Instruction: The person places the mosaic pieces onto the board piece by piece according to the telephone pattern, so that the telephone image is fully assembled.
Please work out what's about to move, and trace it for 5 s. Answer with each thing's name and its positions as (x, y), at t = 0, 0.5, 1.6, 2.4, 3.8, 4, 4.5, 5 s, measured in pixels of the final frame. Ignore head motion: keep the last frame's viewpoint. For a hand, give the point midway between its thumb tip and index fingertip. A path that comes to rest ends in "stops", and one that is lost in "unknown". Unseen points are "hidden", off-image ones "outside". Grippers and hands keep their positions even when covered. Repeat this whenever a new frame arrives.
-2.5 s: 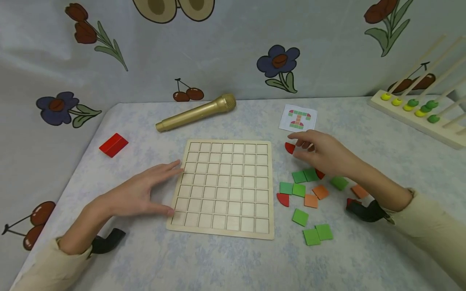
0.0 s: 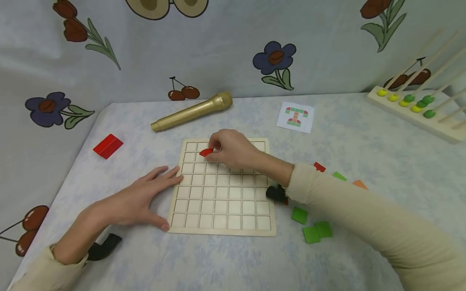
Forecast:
light green square tile: (297, 187) (297, 187) (297, 187) (297, 187) (297, 186) (294, 182) (239, 175) (200, 166)
right hand: (212, 157) (205, 157) (218, 155) (293, 188) (302, 190) (297, 187) (243, 179) (204, 169)

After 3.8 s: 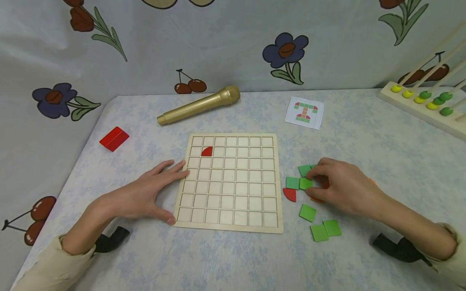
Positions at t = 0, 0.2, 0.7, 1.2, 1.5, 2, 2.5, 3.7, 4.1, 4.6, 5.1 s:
light green square tile: (306, 184) (303, 180) (247, 171) (207, 161) stops
teal green square tile: (293, 183) (293, 183) (293, 183) (293, 183) (293, 183) (293, 183) (293, 183) (293, 183) (292, 182) (283, 174) (226, 149)
right hand: (311, 188) (307, 185) (251, 175) (211, 164) (210, 164) (210, 164) (217, 161) (302, 187) (300, 186) (289, 178) (234, 153)

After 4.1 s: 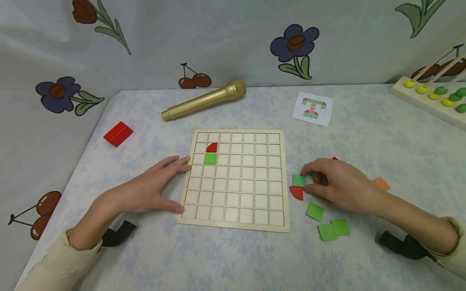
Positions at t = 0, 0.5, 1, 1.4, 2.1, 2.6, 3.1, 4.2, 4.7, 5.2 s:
teal green square tile: (299, 180) (290, 172) (232, 146) (220, 145) (224, 148) stops
teal green square tile: hidden hidden hidden hidden hidden hidden hidden (311, 168) (301, 163) (253, 152)
right hand: (308, 185) (296, 176) (240, 150) (228, 147) (231, 148) (233, 147) (292, 164) (320, 173) (308, 168) (262, 157)

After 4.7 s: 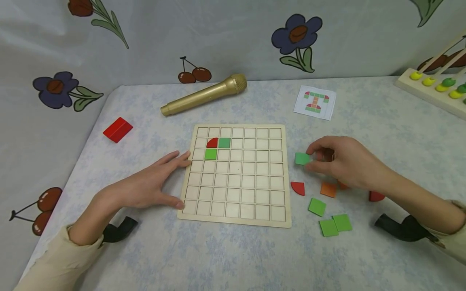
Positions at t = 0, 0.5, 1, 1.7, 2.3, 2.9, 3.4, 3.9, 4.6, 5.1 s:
teal green square tile: (303, 158) (253, 148) (235, 139) (236, 142) stops
right hand: (310, 164) (263, 153) (242, 141) (244, 144) (242, 145) (243, 141) (268, 144) (319, 154) (336, 167) (334, 166)

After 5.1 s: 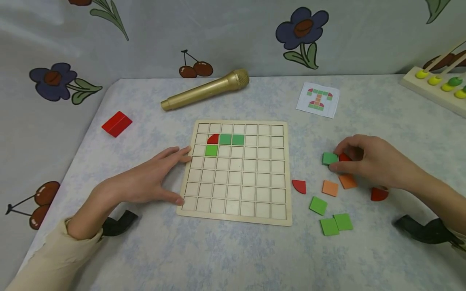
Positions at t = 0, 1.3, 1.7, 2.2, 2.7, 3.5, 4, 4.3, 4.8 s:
teal green square tile: (330, 158) (250, 138) stops
red quarter-circle tile: (299, 186) (299, 186) (299, 186) (299, 186) (299, 186) (299, 186) (298, 184) (303, 178) (311, 177)
right hand: (337, 165) (258, 141) (258, 142) (258, 142) (258, 142) (287, 164) (297, 186) (304, 181) (314, 180)

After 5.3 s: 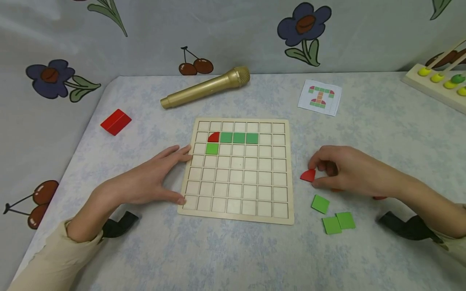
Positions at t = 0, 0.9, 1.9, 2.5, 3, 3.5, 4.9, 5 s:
red quarter-circle tile: (308, 175) (310, 177) (266, 137) stops
right hand: (316, 179) (312, 182) (269, 141) (266, 141) (280, 145) (338, 154) (371, 162) (371, 164)

